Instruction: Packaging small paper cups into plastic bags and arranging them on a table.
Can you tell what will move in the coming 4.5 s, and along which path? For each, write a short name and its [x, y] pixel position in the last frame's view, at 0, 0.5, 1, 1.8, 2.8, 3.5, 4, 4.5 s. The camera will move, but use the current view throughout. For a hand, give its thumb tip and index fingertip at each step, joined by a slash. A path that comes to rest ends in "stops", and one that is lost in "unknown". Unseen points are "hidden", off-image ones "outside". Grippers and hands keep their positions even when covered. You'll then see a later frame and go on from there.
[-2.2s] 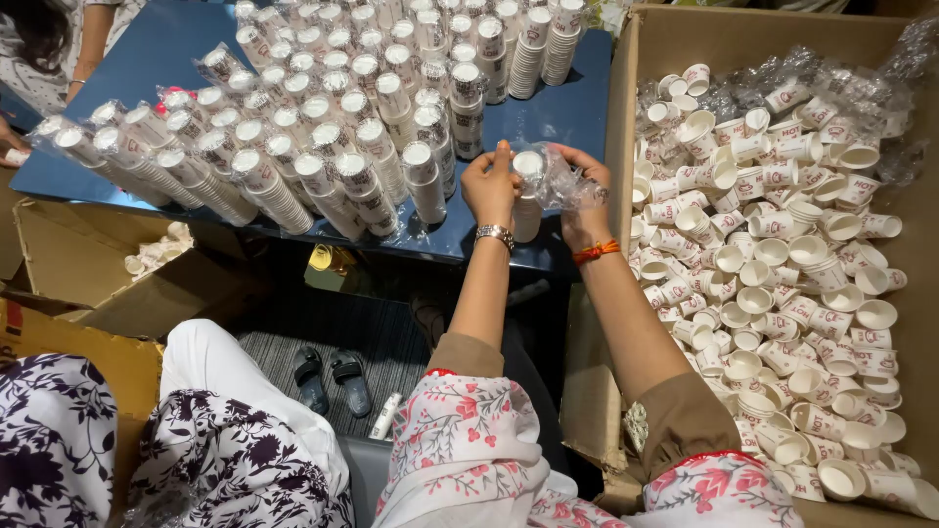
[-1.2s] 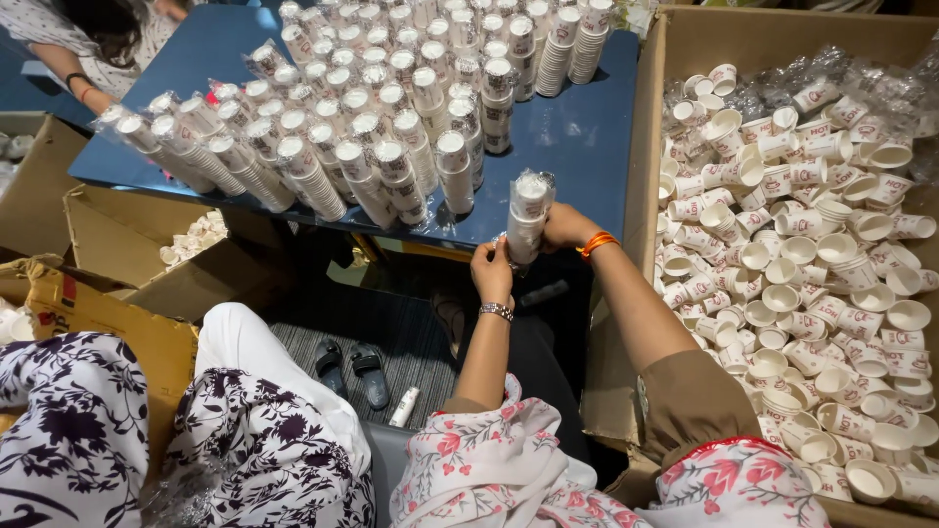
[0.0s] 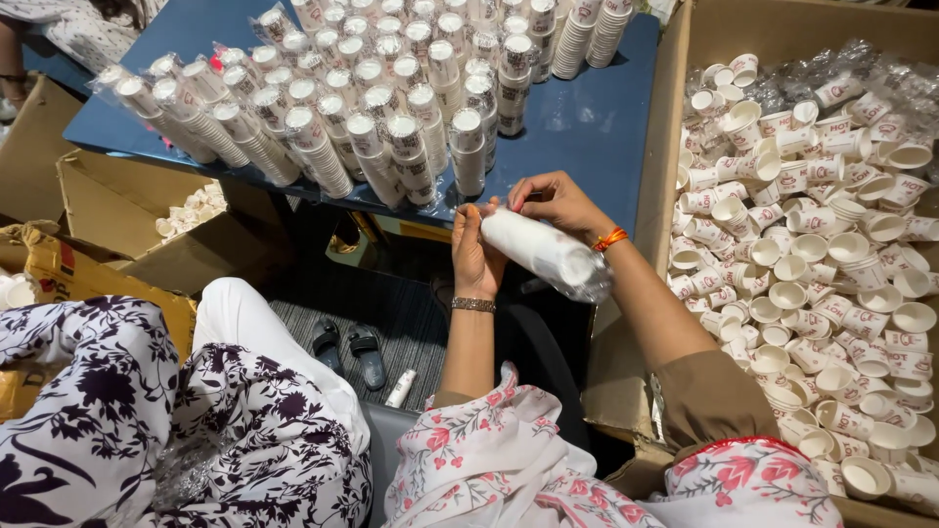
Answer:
stack of white paper cups: [540, 248] [547, 312] [518, 281] [515, 253] [443, 162] stops
clear plastic bag: [544, 251] [547, 312] [518, 281] [515, 253] [443, 162] stops
left hand: [469, 209]/[476, 208] [513, 220]/[513, 221] [446, 215]/[450, 221] [532, 233]/[495, 200] [496, 200]/[429, 189] [714, 222]/[713, 200] [756, 323]/[759, 314] [732, 338]/[738, 306]
right hand: [517, 214]/[517, 210] [511, 206]/[512, 204] [480, 247]/[478, 226] [512, 194]/[513, 203] [524, 241]/[519, 228] [852, 233]/[848, 223] [833, 242]/[835, 225] [701, 226]/[716, 190]

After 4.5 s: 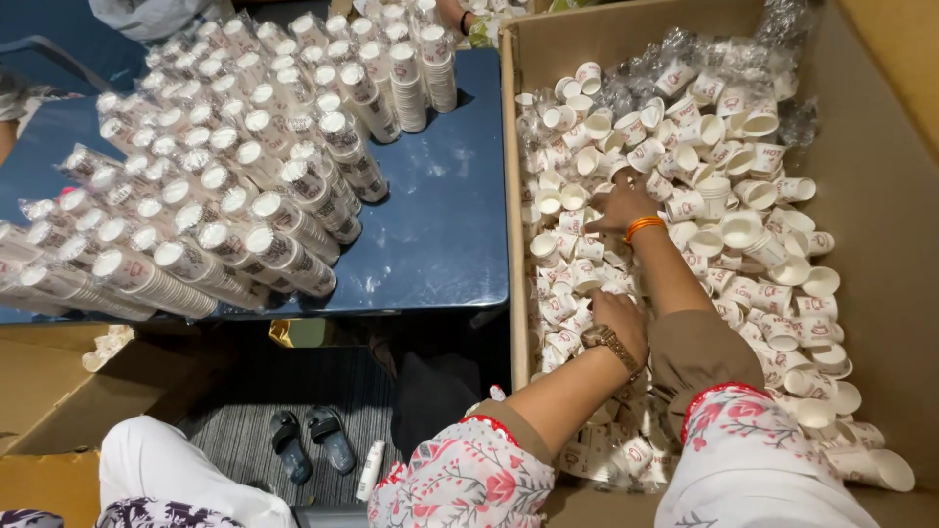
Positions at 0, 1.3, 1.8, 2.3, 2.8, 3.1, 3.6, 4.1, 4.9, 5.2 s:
left hand: [633, 340]/[633, 305] [638, 388]/[633, 340] [636, 382]/[635, 343] [645, 384]/[640, 354] [635, 386]/[618, 363] [617, 365]/[604, 355] [637, 355]/[615, 344] [647, 351]/[651, 323] [648, 351]/[656, 328] [654, 303]/[640, 259]
right hand: [584, 233]/[590, 195] [637, 290]/[631, 288] [632, 161]/[648, 125] [667, 253]/[674, 243] [527, 202]/[524, 168] [595, 230]/[610, 243] [758, 294]/[750, 281] [675, 352]/[667, 305] [721, 403]/[671, 399] [659, 338]/[667, 344]

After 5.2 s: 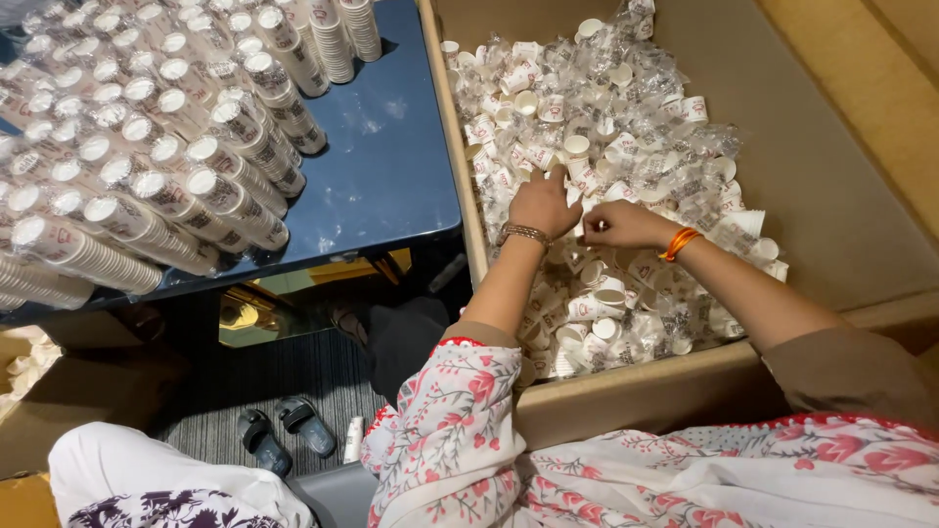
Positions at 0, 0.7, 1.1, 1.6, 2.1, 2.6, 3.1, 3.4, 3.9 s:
white printed paper cup: hidden [587, 222] [600, 189] [618, 164] [593, 158] hidden hidden hidden hidden
left hand: [573, 212]/[558, 177] [572, 205]/[558, 171] [579, 197]/[569, 140] [580, 188]/[570, 150] [602, 178]/[590, 138] [585, 178]/[568, 144] [576, 186]/[561, 159] [572, 189]/[559, 160] [584, 190]/[573, 145]
right hand: [583, 243]/[592, 251] [586, 229]/[576, 210] [606, 203]/[584, 189] [606, 153]/[598, 158] [603, 140]/[571, 156] [557, 269]/[547, 246] [599, 227]/[584, 219] [593, 174]/[581, 158] [585, 158]/[584, 144]

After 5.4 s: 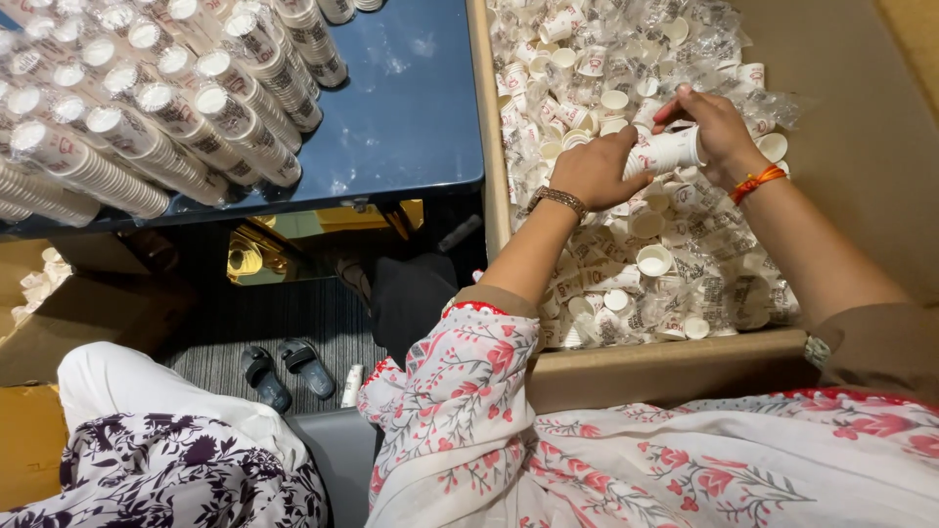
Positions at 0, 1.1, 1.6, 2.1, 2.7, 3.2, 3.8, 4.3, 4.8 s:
stack of white paper cups: [634, 158] [628, 125] [628, 121] [634, 131] [634, 113] [630, 122] [624, 117] stops
white printed paper cup: hidden hidden hidden [674, 104] [679, 66] hidden hidden hidden hidden
left hand: [648, 179]/[631, 145] [638, 143]/[621, 85] [639, 146]/[623, 87] [630, 161]/[618, 114] [637, 143]/[617, 91] [639, 157]/[621, 81] [631, 146]/[608, 80] [632, 153]/[612, 74] [622, 147]/[613, 71]
right hand: [677, 90]/[662, 120] [553, 270]/[541, 237] [570, 257]/[564, 237] [668, 130]/[665, 87] [689, 90]/[696, 60] [668, 104]/[674, 95] [589, 225]/[584, 215] [670, 105]/[665, 109] [636, 245]/[612, 208]

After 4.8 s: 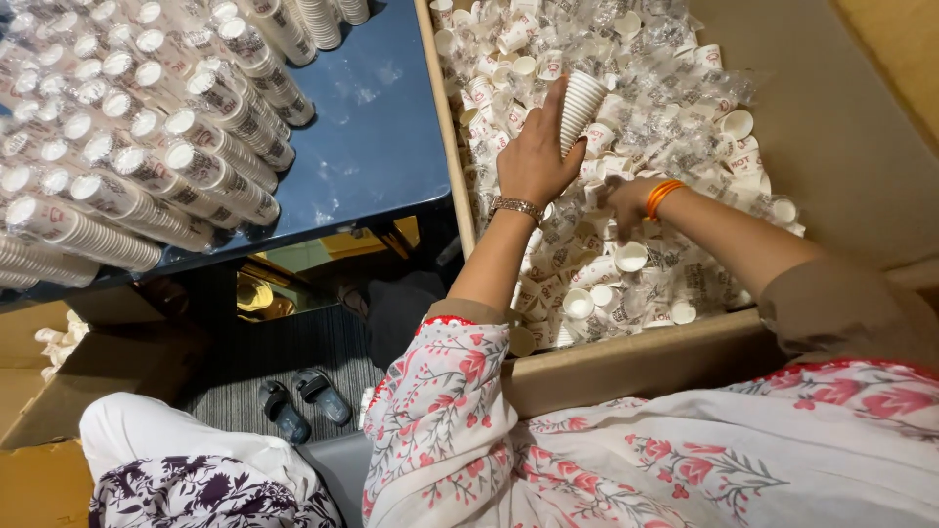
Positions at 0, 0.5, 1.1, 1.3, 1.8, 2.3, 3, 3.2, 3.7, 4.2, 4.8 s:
stack of white paper cups: [577, 114] [581, 114] [601, 122] [596, 121] [596, 117] [595, 120] [599, 128] [598, 132] [599, 132] [589, 127] [472, 123]
white printed paper cup: hidden [656, 80] [624, 96] hidden hidden hidden hidden hidden hidden hidden hidden
left hand: [583, 144]/[559, 75] [589, 145]/[563, 75] [599, 167]/[594, 89] [596, 157]/[582, 81] [598, 157]/[584, 83] [597, 159]/[583, 85] [606, 169]/[596, 85] [604, 170]/[600, 87] [600, 170]/[601, 93] [592, 160]/[588, 79] [477, 96]/[442, 62]
right hand: [621, 236]/[593, 203] [665, 74]/[673, 49] [618, 78]/[618, 78] [628, 103]/[619, 109] [667, 194]/[660, 187] [632, 155]/[641, 121] [619, 84]/[599, 90] [616, 88]/[595, 97] [615, 95]/[605, 96] [654, 153]/[670, 146] [687, 157]/[679, 157]

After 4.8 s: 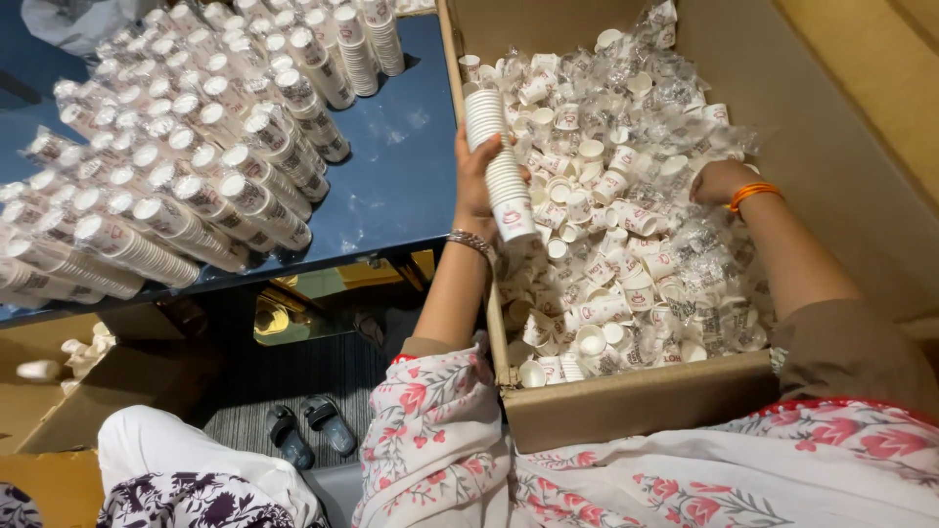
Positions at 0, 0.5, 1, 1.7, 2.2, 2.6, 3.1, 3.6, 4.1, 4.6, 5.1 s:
stack of white paper cups: [497, 161] [392, 204] [421, 178] [419, 185] stops
clear plastic bag: hidden hidden [662, 134] [616, 124] [631, 120] [627, 91] [552, 213] [540, 252] [476, 135] [452, 128] [449, 128]
white printed paper cup: [514, 221] [366, 209] [416, 152] [415, 150] [397, 139] [480, 144] hidden hidden hidden hidden hidden
left hand: [501, 138]/[471, 107] [427, 190]/[424, 178] [409, 213]/[435, 194] [432, 152]/[397, 126] [405, 135]/[377, 113] [495, 153]/[477, 119] [513, 171]/[508, 153] [498, 186]/[494, 180] [405, 168]/[395, 165] [428, 176]/[415, 149] [402, 178]/[408, 173]
right hand: [698, 201]/[690, 201] [695, 183]/[685, 181] [682, 163]/[674, 156] [627, 168]/[625, 172] [634, 171]/[629, 172] [648, 139]/[639, 146] [584, 223]/[578, 218] [505, 205]/[491, 179] [452, 159]/[452, 135] [465, 168]/[449, 153] [459, 171]/[458, 168]

